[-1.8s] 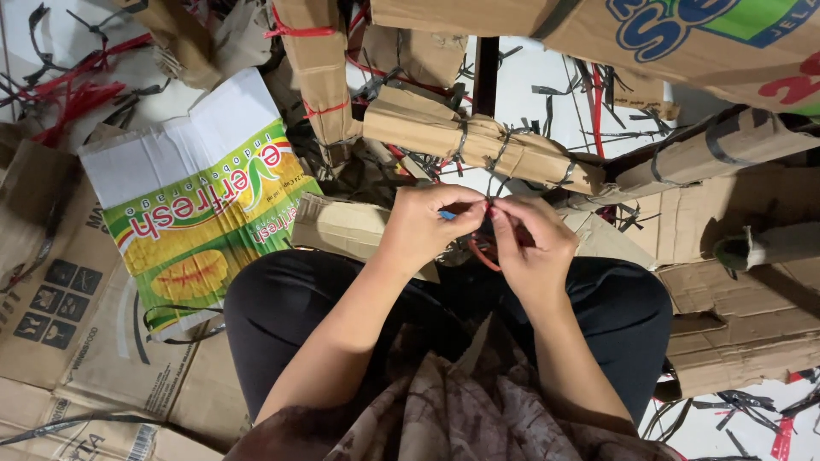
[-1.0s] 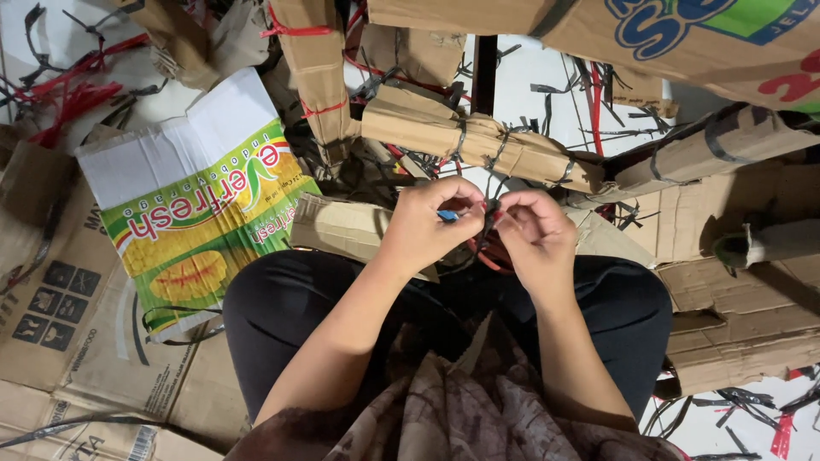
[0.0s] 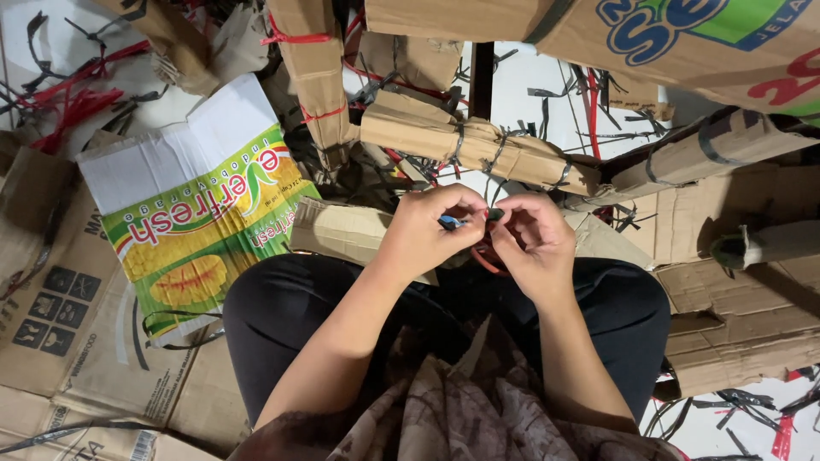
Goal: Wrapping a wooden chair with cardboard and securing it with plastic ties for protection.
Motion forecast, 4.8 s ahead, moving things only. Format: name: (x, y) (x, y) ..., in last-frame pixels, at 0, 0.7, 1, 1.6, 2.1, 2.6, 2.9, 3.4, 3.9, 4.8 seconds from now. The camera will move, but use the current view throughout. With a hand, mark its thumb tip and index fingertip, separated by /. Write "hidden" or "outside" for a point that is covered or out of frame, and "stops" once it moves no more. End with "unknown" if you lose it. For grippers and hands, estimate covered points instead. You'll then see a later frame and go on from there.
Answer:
black plastic tie strip: (493, 215) (489, 217) (493, 216) (501, 221) (504, 222) (504, 224) (504, 224) (507, 229) (499, 225) (503, 219)
left hand: (484, 216)/(482, 217) (481, 212)/(481, 204) (485, 210)/(487, 209) (491, 216)/(494, 209) (496, 218)/(496, 211) (496, 218)/(496, 212) (497, 217)/(498, 211) (499, 219)/(502, 220) (496, 217)/(489, 200) (498, 224)/(497, 205)
right hand: (487, 226)/(491, 207) (483, 224)/(499, 215) (482, 230)/(506, 210) (487, 232)/(512, 215) (482, 231)/(517, 227) (485, 234)/(518, 228) (486, 232)/(518, 226) (495, 234)/(523, 227) (512, 222)/(521, 226) (505, 227)/(525, 210)

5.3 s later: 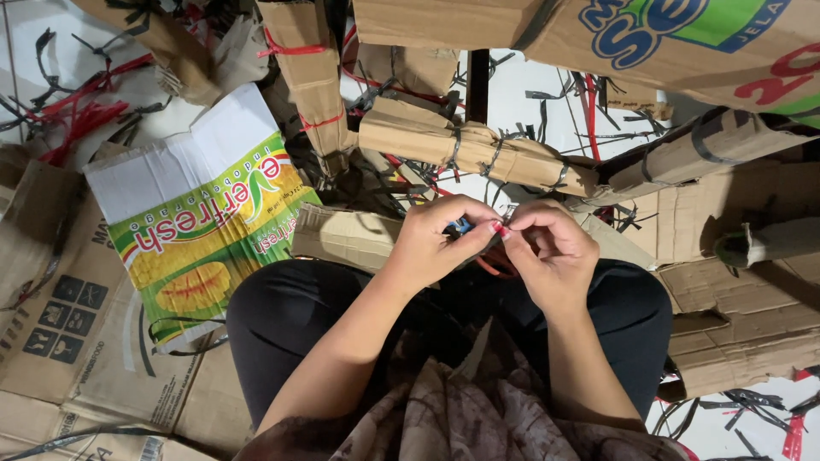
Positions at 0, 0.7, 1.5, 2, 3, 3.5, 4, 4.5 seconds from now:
black plastic tie strip: (501, 224) (457, 204) (442, 235) (427, 251) (394, 105) (397, 130) (401, 156) (408, 141)
left hand: (494, 226)/(496, 221) (417, 158)/(424, 167) (447, 200)/(451, 208) (444, 224)/(435, 236) (410, 125)/(406, 125) (410, 114)/(386, 71) (402, 134)/(408, 130) (418, 146)/(411, 139)
right hand: (503, 230)/(512, 228) (518, 209)/(517, 211) (445, 253)/(453, 257) (441, 211)/(438, 202) (401, 152)/(393, 153) (404, 153)/(397, 157) (414, 157)/(408, 165) (409, 154)/(402, 155)

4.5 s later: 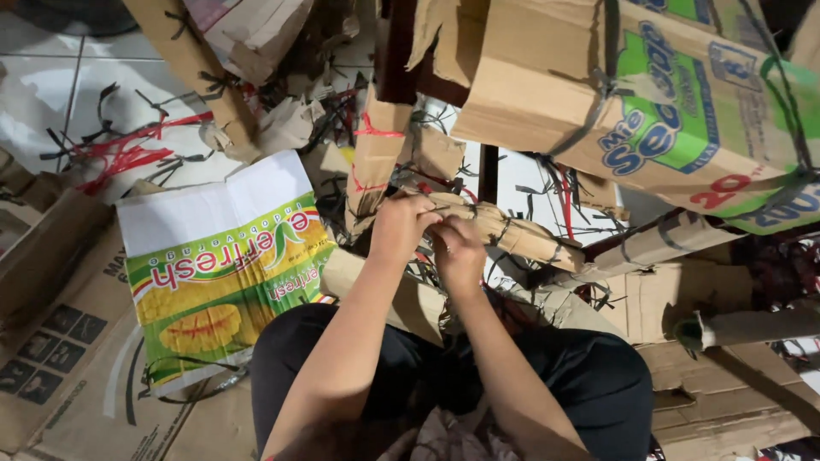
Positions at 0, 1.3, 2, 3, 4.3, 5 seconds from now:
left hand: (440, 220)/(434, 214) (419, 216)/(416, 177) (421, 208)/(415, 199) (425, 218)/(424, 218) (415, 214)/(413, 219) (423, 225)/(435, 213)
right hand: (434, 226)/(429, 227) (432, 205)/(438, 207) (428, 224)/(421, 222) (445, 238)/(438, 237) (445, 245)/(427, 234) (435, 227)/(431, 226)

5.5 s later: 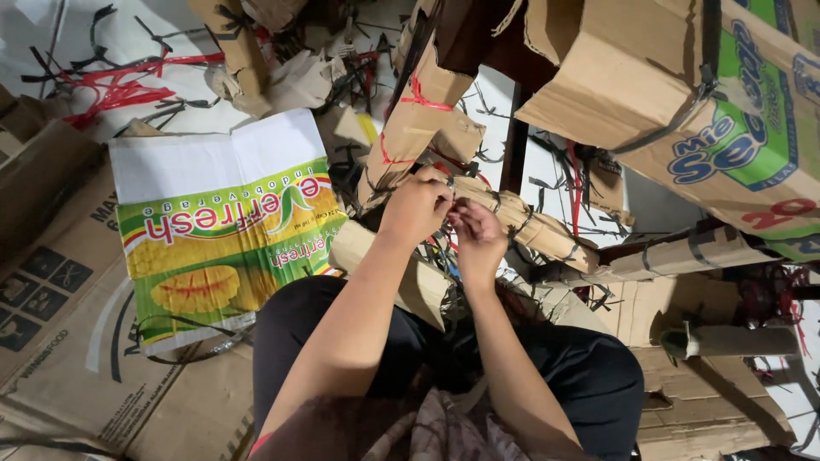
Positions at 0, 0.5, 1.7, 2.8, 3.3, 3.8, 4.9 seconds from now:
dark wooden chair partly wrapped in cardboard: (589, 113) (589, 113) (589, 113) (589, 113) (589, 113) (589, 113) (573, 119)
black plastic tie strip: (451, 196) (452, 192) (442, 198) (438, 193) (480, 178) stops
left hand: (445, 203)/(447, 203) (446, 202)/(447, 200) (435, 199)/(439, 195) (432, 189)/(429, 194) (406, 207)/(405, 204) (436, 209)/(418, 205) (441, 162)/(433, 173)
right hand: (455, 220)/(467, 203) (457, 209)/(459, 206) (446, 202)/(441, 200) (459, 206)/(460, 208) (508, 297)/(506, 294) (525, 293)/(530, 303) (558, 255)/(593, 236)

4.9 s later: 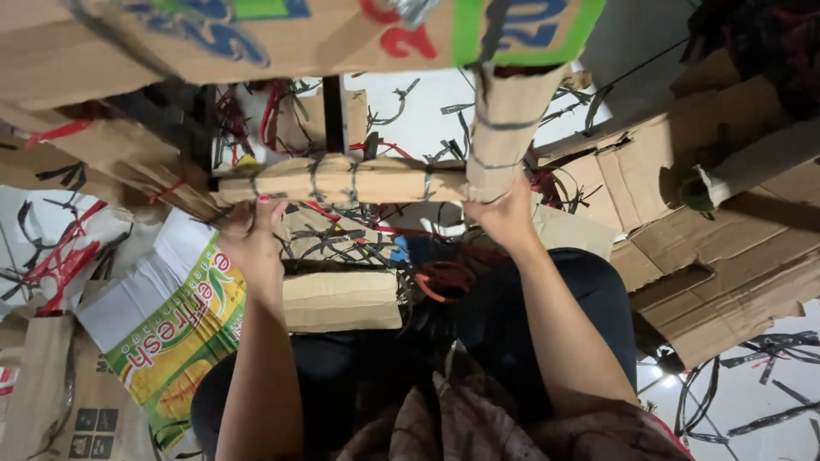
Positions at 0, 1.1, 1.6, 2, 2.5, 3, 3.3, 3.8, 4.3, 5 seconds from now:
dark wooden chair partly wrapped in cardboard: (333, 70) (299, 49) (316, 16) outside outside (86, 12) outside outside (309, 16) outside
left hand: (265, 191)/(268, 205) (229, 193)/(157, 168) (255, 180)/(199, 149) (256, 211)/(206, 185) (265, 197)/(217, 180) (222, 191)/(210, 172) (286, 156)/(300, 168) (341, 148)/(350, 143) (425, 196)/(429, 191) (333, 190)/(332, 199)
right hand: (464, 203)/(483, 163) (494, 160)/(544, 124) (502, 159)/(562, 124) (515, 104)/(552, 73) (434, 54)/(465, 6) (223, 159)/(232, 91) (163, 144)/(156, 68) (262, 69)/outside (434, 56)/outside (474, 254)/(476, 234)

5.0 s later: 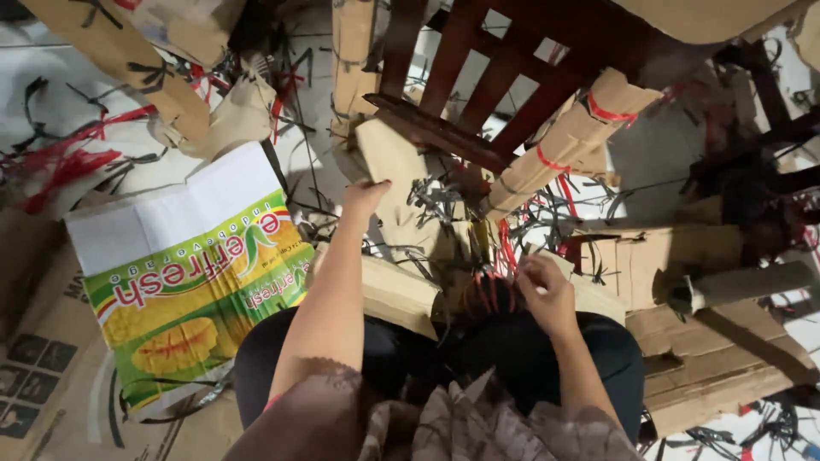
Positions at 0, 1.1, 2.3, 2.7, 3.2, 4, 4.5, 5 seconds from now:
creased cardboard piece with blue patch: (388, 295) (384, 278) (376, 274) (381, 266) (386, 260) (435, 286) stops
folded cardboard piece with green print: (743, 286) (743, 286) (743, 286) (743, 255) (692, 265) (542, 217) (469, 194) (441, 211)
left hand: (392, 184)/(381, 192) (290, 205)/(299, 189) (321, 241)/(322, 231) (329, 234)/(325, 225) (392, 258)/(398, 240) (447, 245)/(447, 243) (388, 234)/(383, 223) (348, 210)/(342, 206)
right hand: (517, 278)/(524, 261) (487, 300)/(472, 279) (638, 247)/(652, 244) (688, 266)/(710, 257) (611, 279)/(626, 265) (464, 275)/(521, 251) (491, 315)/(487, 297) (497, 220)/(497, 211)

